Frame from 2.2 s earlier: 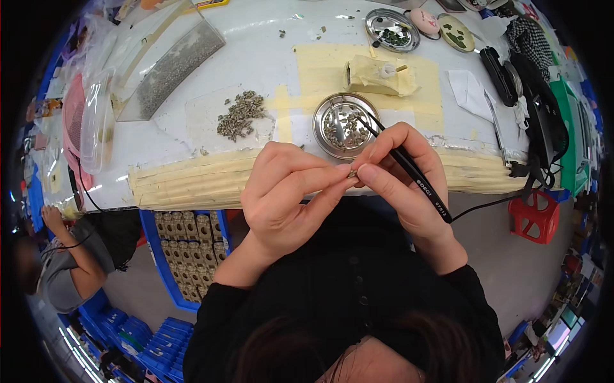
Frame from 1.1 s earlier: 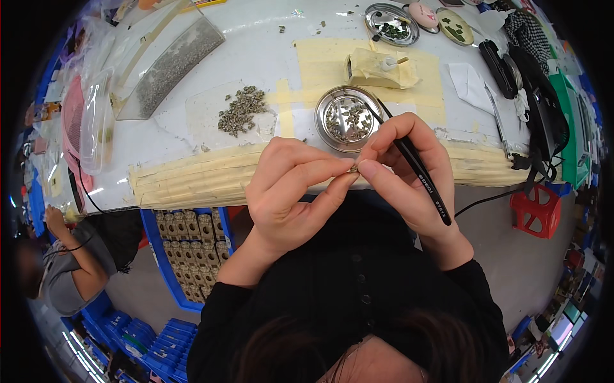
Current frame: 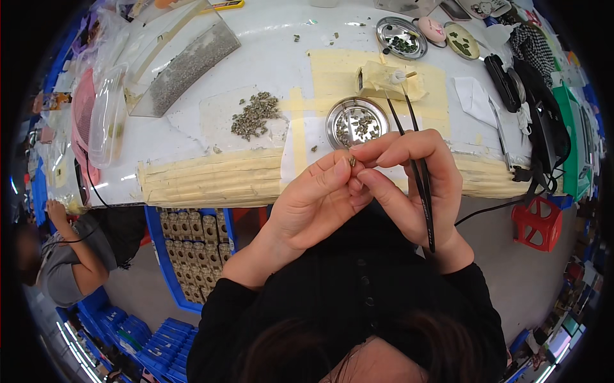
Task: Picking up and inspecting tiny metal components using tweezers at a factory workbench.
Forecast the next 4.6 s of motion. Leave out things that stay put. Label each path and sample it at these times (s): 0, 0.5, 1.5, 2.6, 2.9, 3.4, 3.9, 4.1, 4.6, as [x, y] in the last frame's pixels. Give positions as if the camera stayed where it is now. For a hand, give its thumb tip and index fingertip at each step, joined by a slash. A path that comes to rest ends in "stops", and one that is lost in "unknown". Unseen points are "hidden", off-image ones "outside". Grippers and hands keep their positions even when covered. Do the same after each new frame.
black tweezers: [420, 172] [421, 173] [417, 164] [424, 170] [420, 174] [419, 178] [458, 166] stops
tiny khaki component: [352, 162] [356, 165] [365, 179] [359, 169] [357, 165] [359, 167] [353, 151] [353, 149] hidden
left hand: [335, 157]/[365, 156] [342, 159]/[359, 163] [352, 183]/[355, 172] [349, 176]/[348, 165] [350, 172]/[345, 162] [349, 174]/[347, 165] [343, 158]/[344, 149] [344, 145]/[346, 138] [294, 134]/[293, 126]
right hand: [366, 174]/[378, 158] [367, 175]/[379, 163] [374, 176]/[383, 158] [378, 171]/[392, 155] [374, 175]/[387, 164] [374, 176]/[382, 166] [418, 161]/[432, 143] [419, 161]/[430, 148] [426, 167]/[436, 153]

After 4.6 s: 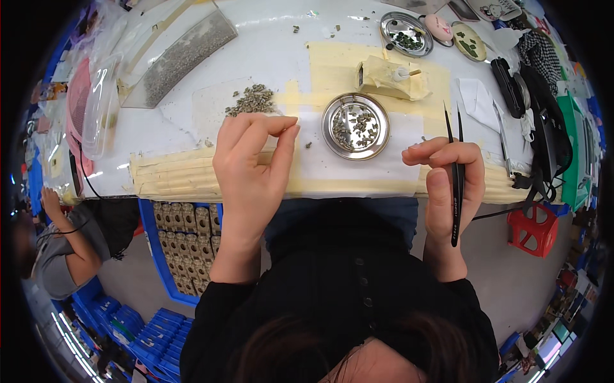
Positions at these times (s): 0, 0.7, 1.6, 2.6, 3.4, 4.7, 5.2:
black tweezers: [458, 175] [446, 173] [419, 174] [416, 168] [413, 177] [435, 167] [436, 170]
tiny khaki component: hidden hidden [355, 152] [352, 156] [347, 151] [345, 141] [347, 142]
left hand: [289, 130]/[287, 121] [308, 152]/[307, 146] [340, 150]/[350, 145] [342, 165]/[346, 150] [335, 158]/[335, 146] [327, 145]/[341, 148] [327, 143]/[340, 148]
right hand: [425, 170]/[436, 157] [409, 172]/[422, 158] [367, 157]/[379, 151] [362, 162]/[375, 152] [361, 174]/[374, 160] [399, 170]/[380, 144] [397, 167]/[380, 143]

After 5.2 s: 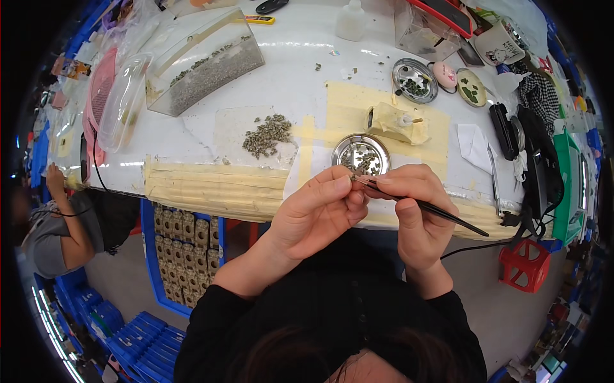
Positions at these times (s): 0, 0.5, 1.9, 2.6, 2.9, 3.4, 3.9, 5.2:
black tweezers: [427, 207] [424, 196] [416, 234] [415, 237] [418, 234] [426, 225] [427, 220] [415, 217]
tiny khaki component: [353, 177] [352, 181] [356, 177] [354, 180] [355, 182] [355, 181] [361, 179] [370, 179]
left hand: [336, 176]/[347, 182] [337, 180]/[348, 188] [350, 181]/[349, 175] [346, 183]/[347, 176] [345, 183]/[349, 176] [345, 183]/[347, 176] [348, 185]/[350, 178] [361, 188]/[361, 177]
right hand: [393, 203]/[382, 181] [400, 193]/[380, 181] [369, 221]/[369, 195] [365, 222]/[367, 200] [369, 219]/[372, 200] [388, 218]/[378, 199] [392, 202]/[390, 185] [380, 198]/[388, 191]

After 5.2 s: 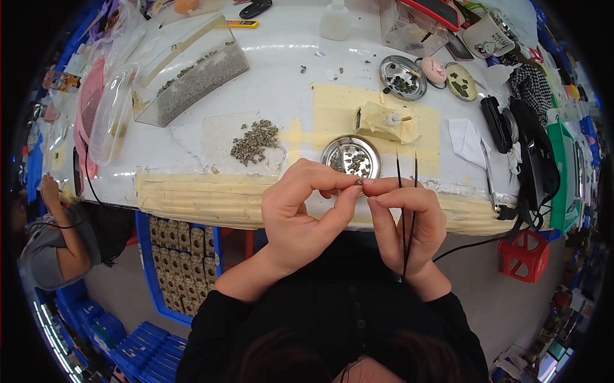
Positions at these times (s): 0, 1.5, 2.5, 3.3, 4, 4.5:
tiny khaki component: [360, 182] [368, 195] [366, 197] [366, 190] [367, 198] [367, 200]
left hand: [351, 192]/[350, 180] [362, 204]/[362, 199] [360, 207]/[360, 200] [357, 198]/[360, 185] [357, 206]/[360, 194] [352, 205]/[358, 195]

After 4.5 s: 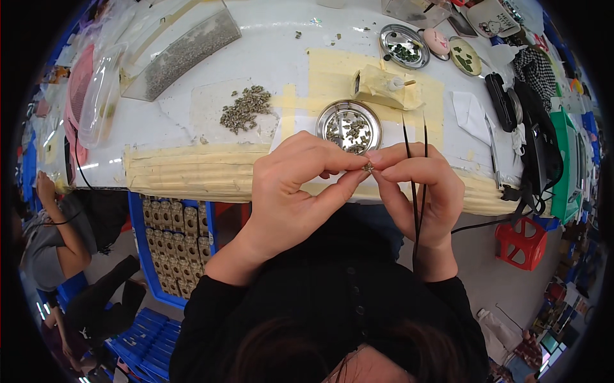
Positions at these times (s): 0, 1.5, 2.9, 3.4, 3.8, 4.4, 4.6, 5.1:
black tweezers: [418, 194] [429, 204] [398, 195] [377, 194] stops
tiny khaki component: [368, 168] [360, 158] hidden hidden hidden hidden hidden hidden
camouflage model tank turret: hidden [106, 235] [106, 235] [106, 168] [96, 172] [98, 170] [100, 168] [100, 164]
left hand: [352, 174]/[359, 162] [346, 161]/[350, 156] [181, 186]/[151, 191] [157, 168]/[144, 167] [165, 156]/[153, 156] [173, 153]/[158, 153] stops
right hand: [376, 171]/[385, 168] [382, 196]/[391, 167] [375, 186]/[371, 172] [351, 186]/[352, 172] [351, 183]/[350, 171] stops

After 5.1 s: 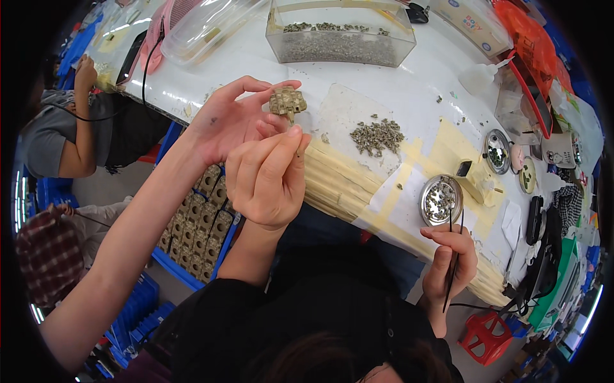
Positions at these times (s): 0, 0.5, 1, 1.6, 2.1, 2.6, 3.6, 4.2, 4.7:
black tweezers: [453, 259] [452, 259] [451, 259] [452, 259] [434, 231] [409, 234] [412, 228] [408, 225] [405, 227]
camouflage model tank turret: [287, 101] [301, 110] [298, 119] [303, 115] [417, 208] [402, 222] [392, 218] [391, 215] [398, 218]
left hand: [302, 134]/[295, 129] [299, 138]/[294, 133] [304, 141]/[298, 138] [311, 149]/[299, 141] [323, 252]/[307, 229] [349, 236]/[331, 221] [371, 215]/[355, 191] [365, 214]/[353, 184] [367, 192]/[374, 184]

